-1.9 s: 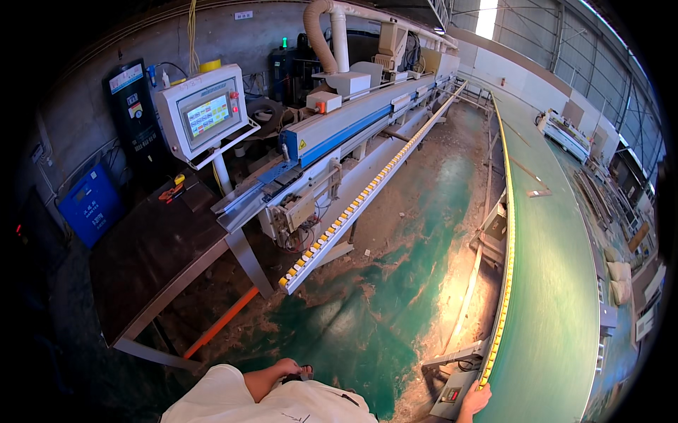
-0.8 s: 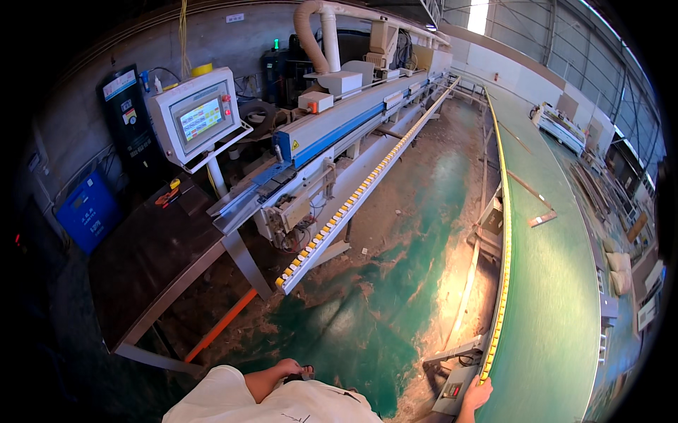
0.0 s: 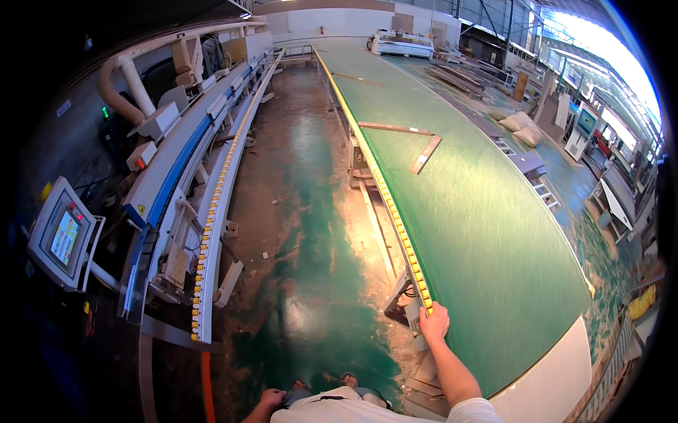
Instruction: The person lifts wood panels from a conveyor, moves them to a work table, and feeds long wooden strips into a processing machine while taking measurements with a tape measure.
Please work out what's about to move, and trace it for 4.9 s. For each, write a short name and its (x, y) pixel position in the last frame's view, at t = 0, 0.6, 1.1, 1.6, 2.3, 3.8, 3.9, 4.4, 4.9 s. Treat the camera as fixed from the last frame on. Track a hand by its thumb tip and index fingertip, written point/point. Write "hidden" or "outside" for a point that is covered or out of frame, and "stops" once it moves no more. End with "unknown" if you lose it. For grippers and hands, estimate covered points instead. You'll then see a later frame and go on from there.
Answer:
short brown wooden strip with white label: (426, 154) (426, 154) (426, 154) (468, 146) (265, 218) (155, 255) (154, 249) (161, 218) (180, 202)
left hand: (286, 392)/(285, 395) (286, 377)/(287, 380) (284, 364)/(286, 368) (309, 345)/(309, 348) (257, 272)/(265, 272) (157, 275)/(166, 278) (158, 271)/(166, 275) (162, 247)/(169, 253) (169, 228)/(175, 234)
right hand: (423, 309)/(434, 304) (440, 305)/(446, 302) (473, 251)/(474, 240) (478, 243)/(473, 238) (275, 223)/(272, 223) (154, 265)/(163, 273) (156, 263)/(165, 269) (162, 241)/(170, 247) (167, 220)/(176, 226)

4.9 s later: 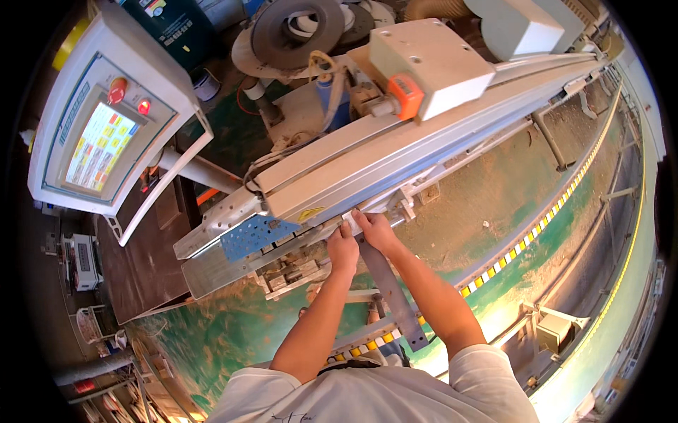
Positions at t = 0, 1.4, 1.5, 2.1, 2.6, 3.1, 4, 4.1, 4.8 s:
short brown wooden strip with white label: (388, 283) hidden hidden hidden (564, 148) stops
long brown wooden strip with white label: hidden outside outside outside outside (319, 311) (313, 310) (313, 312) (350, 295)
left hand: (344, 221)/(347, 226) (332, 411)/(333, 407) (337, 412)/(338, 408) outside outside (275, 308)/(286, 314) (263, 261)/(272, 262) (263, 263)/(273, 263) (307, 239)/(313, 241)
right hand: (354, 211)/(358, 224) outside outside outside outside (298, 334)/(310, 332) (269, 254)/(277, 260) (267, 256)/(276, 262) (315, 230)/(322, 242)

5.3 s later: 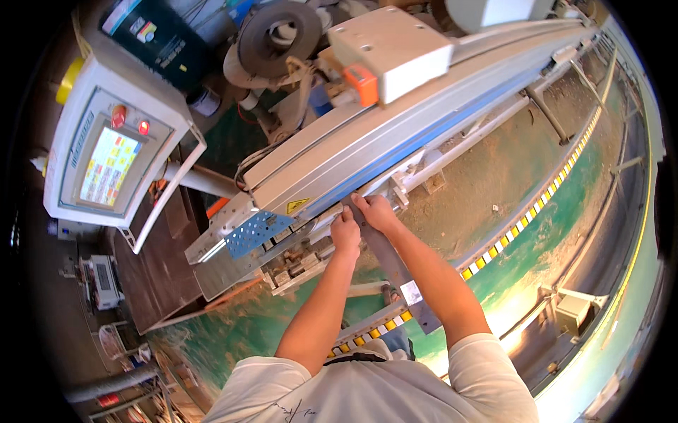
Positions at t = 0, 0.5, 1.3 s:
long brown wooden strip with white label: (394, 266) (434, 229) (434, 229)
left hand: (346, 207)/(355, 213) (396, 208)/(402, 215) (315, 348)/(311, 346)
right hand: (353, 195)/(361, 210) (465, 319)/(469, 312) outside

